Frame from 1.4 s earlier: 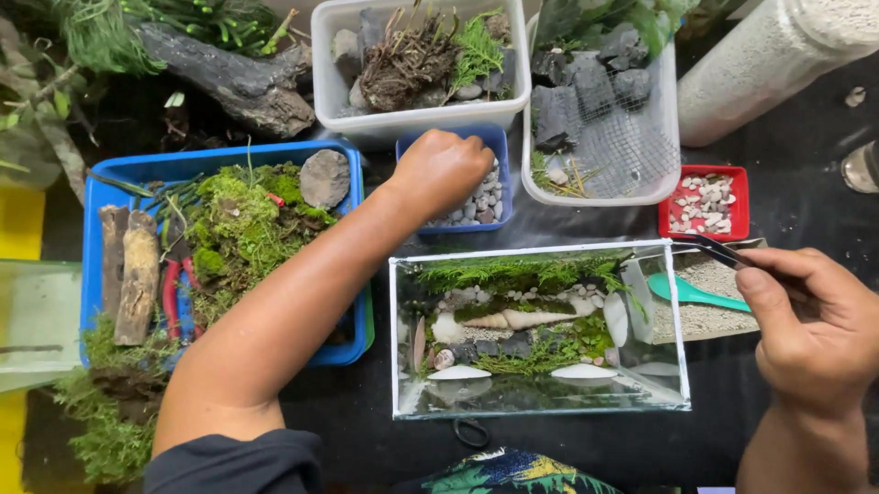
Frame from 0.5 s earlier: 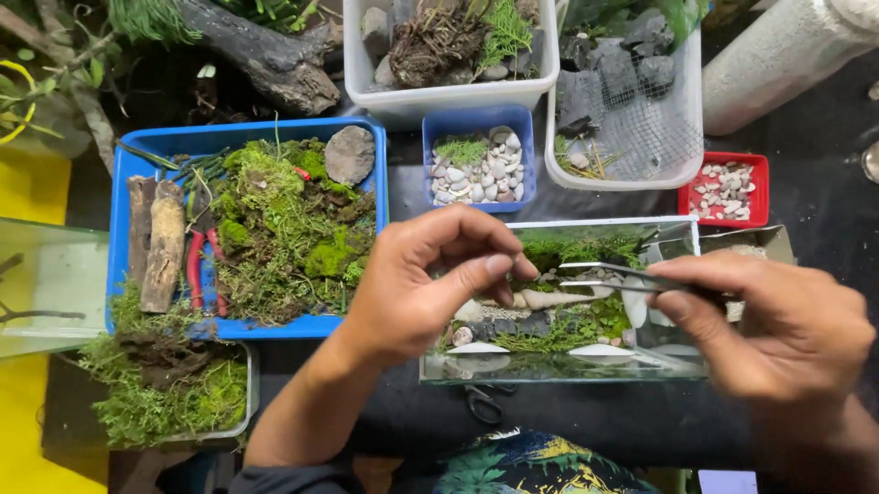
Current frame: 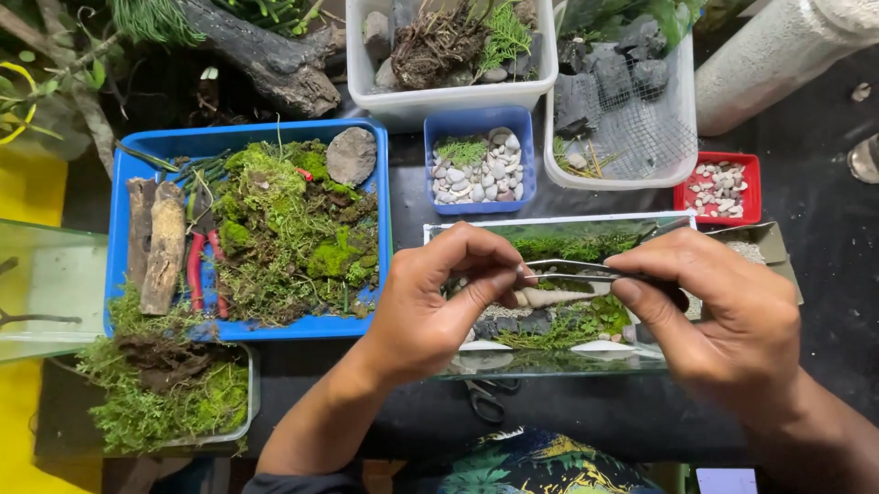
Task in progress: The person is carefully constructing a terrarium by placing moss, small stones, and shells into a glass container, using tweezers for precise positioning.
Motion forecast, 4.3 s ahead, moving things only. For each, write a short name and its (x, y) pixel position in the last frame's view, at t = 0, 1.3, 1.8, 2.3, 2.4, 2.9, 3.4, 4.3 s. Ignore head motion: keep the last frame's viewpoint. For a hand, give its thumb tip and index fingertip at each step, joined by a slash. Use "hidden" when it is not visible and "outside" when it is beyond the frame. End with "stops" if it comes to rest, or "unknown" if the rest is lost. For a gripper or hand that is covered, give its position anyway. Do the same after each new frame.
metal tweezers: (599, 272) hidden hidden hidden hidden hidden hidden (586, 317)
left hand: (518, 275)/(519, 269) (482, 258)/(494, 234) (488, 267)/(499, 244) (490, 266)/(498, 242) (491, 266)/(499, 243) (494, 269)/(502, 245) (480, 259)/(488, 242) (466, 155)/(484, 149)
right hand: (613, 280)/(614, 266) (552, 264)/(555, 265) (566, 280)/(554, 273) (564, 276)/(550, 268) (563, 276)/(550, 270) (560, 275)/(552, 268) (565, 283)/(559, 286) (610, 333)/(607, 317)

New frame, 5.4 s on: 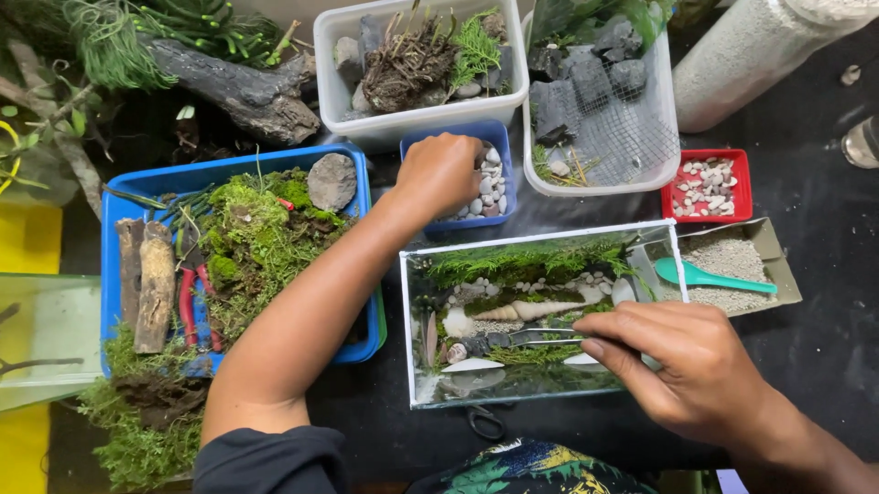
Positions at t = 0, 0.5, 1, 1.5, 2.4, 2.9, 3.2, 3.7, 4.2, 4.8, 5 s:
metal tweezers: (556, 336) (557, 335) (557, 334) (563, 328) (589, 293) (558, 289) (549, 294) (543, 294) (520, 286) hidden hidden
small white pebble: hidden hidden hidden hidden (493, 274) (485, 303) (483, 304) (483, 305) hidden hidden hidden
left hand: (459, 175)/(462, 181) (471, 171)/(476, 166) (476, 163)/(477, 176) (487, 157)/(486, 166) (486, 274)/(491, 281) (479, 304)/(479, 307) (472, 307)/(474, 309) (473, 306)/(473, 309) (461, 300)/(476, 279) stops
right hand: (584, 347)/(582, 333) (583, 344)/(581, 333) (583, 346)/(582, 332) (586, 344)/(585, 328) (613, 310)/(613, 295) (575, 297)/(578, 286) (564, 298)/(566, 290) (561, 294)/(565, 286) (540, 287)/(541, 281) (541, 289)/(540, 286) (536, 291)/(531, 273)

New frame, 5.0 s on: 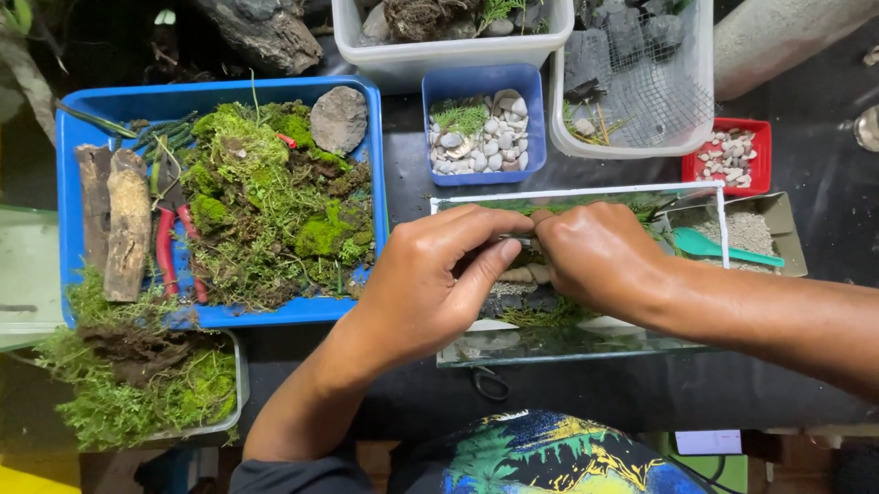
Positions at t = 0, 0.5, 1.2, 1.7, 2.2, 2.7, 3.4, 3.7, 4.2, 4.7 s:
metal tweezers: hidden hidden (663, 256) (625, 289) stops
left hand: (515, 246)/(530, 230) (513, 246)/(528, 230) (510, 242)/(519, 238) (465, 134)/(475, 126) (462, 114)/(488, 125) (476, 126)/(493, 127) (480, 116)/(485, 123) (485, 122)/(489, 129) (485, 119)/(499, 127) (517, 117)/(532, 116)
right hand: (555, 252)/(549, 233) (579, 260)/(558, 235) (696, 261)/(682, 247) (638, 301)/(636, 278) stops

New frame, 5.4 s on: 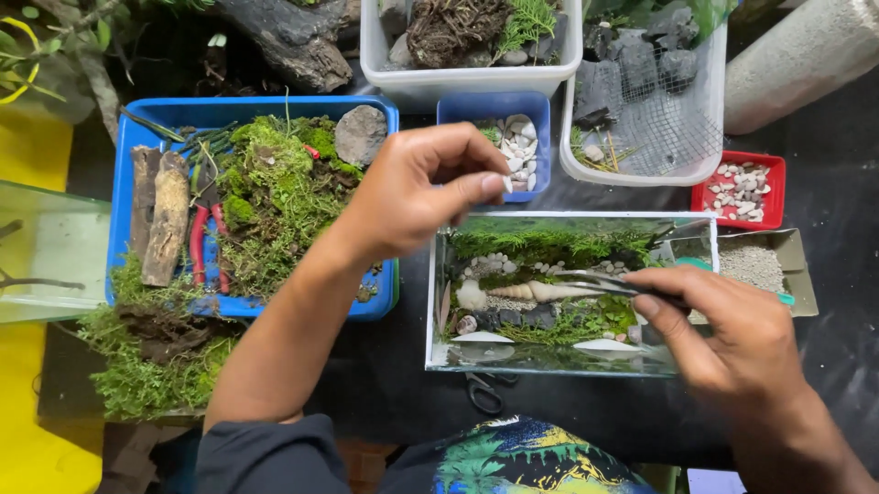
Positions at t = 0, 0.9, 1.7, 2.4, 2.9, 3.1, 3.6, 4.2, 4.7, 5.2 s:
metal tweezers: (611, 284) (611, 276) (606, 277) (620, 170) (601, 203) (598, 194) (608, 221) (602, 254) (596, 241) (618, 259)
small white pebble: hidden hidden hidden (559, 169) hidden hidden hidden hidden (557, 264) (543, 264)
left hand: (505, 183)/(504, 185) (498, 153)/(512, 148) (500, 146)/(502, 158) (557, 176)/(552, 187) (563, 231)/(582, 225) (572, 241)/(581, 211) (580, 256)/(577, 248) (571, 264)/(560, 267) (552, 274)/(549, 262) (535, 270)/(537, 267)
right hand: (638, 302)/(631, 282) (633, 294)/(629, 272) (631, 292)/(627, 274) (600, 218)/(618, 174) (577, 217)/(594, 212) (587, 220)/(597, 222) (588, 247)/(609, 243) (578, 268)/(581, 261) (606, 275)/(600, 230) (641, 271)/(641, 247)

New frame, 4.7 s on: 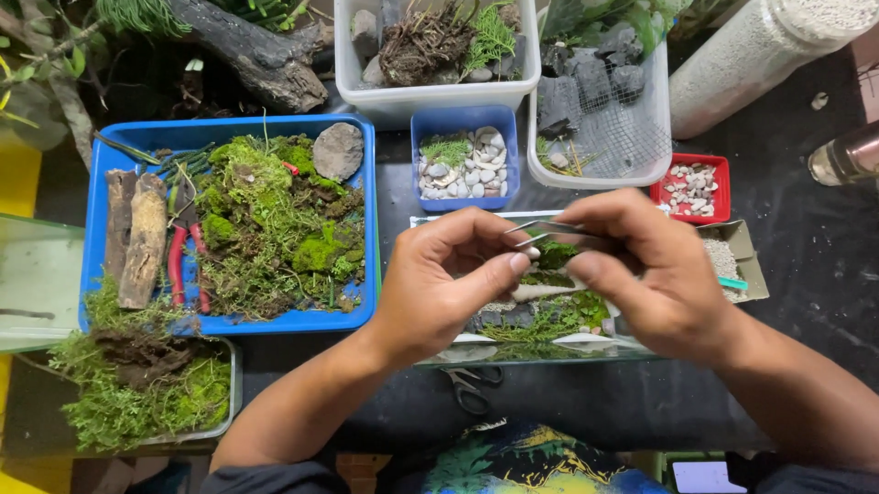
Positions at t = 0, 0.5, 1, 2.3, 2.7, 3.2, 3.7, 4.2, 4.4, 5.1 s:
metal tweezers: (566, 232) (586, 246) (575, 245) hidden hidden hidden hidden hidden hidden hidden
left hand: (527, 262)/(524, 251) (511, 259)/(513, 255) (512, 262)/(513, 265) (464, 242)/(471, 229) (467, 242)/(473, 229) (465, 242)/(472, 232) (465, 242)/(472, 232) (465, 240)/(471, 233) (465, 242)/(472, 232) (438, 231)/(450, 224)
right hand: (577, 262)/(568, 222) (607, 255)/(606, 234) (592, 247)/(592, 232) (518, 272)/(491, 255) (512, 271)/(493, 255) (515, 269)/(491, 250) (512, 270)/(488, 252) (515, 276)/(482, 252) (513, 275)/(484, 255) (549, 288)/(541, 290)

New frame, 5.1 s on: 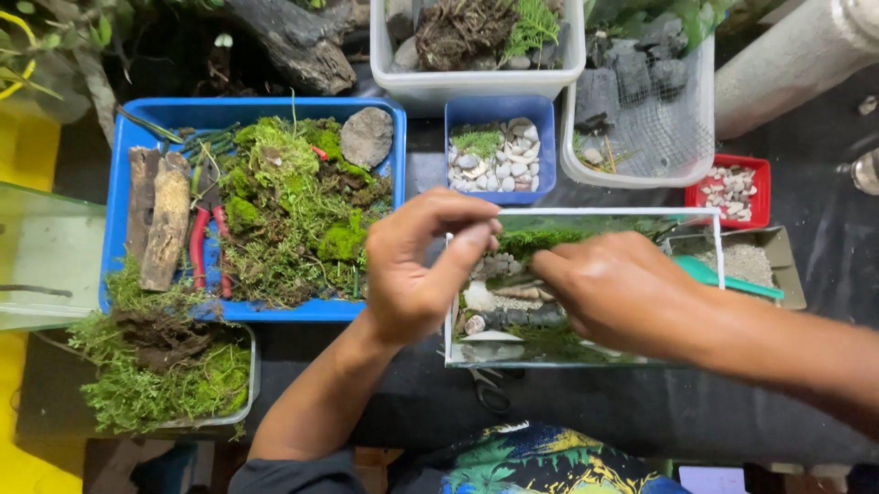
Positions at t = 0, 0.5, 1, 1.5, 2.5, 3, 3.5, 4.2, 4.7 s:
metal tweezers: hidden (615, 293) (606, 289) (599, 288) (594, 279) (605, 254) (621, 239) (631, 249) (635, 247)
small white pebble: hidden hidden hidden hidden hidden hidden (585, 215) (596, 231) hidden
left hand: (484, 225)/(497, 218) (517, 139)/(529, 141) (503, 155)/(512, 167) (501, 153)/(505, 167) (516, 144)/(510, 165) (543, 131)/(536, 145) (579, 213)/(579, 223) (590, 226)/(591, 233) (571, 239)/(583, 224)
right hand: (580, 286)/(573, 289) (645, 304)/(638, 284) (626, 297)/(625, 285) (620, 295)/(618, 285) (617, 287)/(615, 278) (626, 274)/(626, 255) (648, 263)/(648, 249) stops

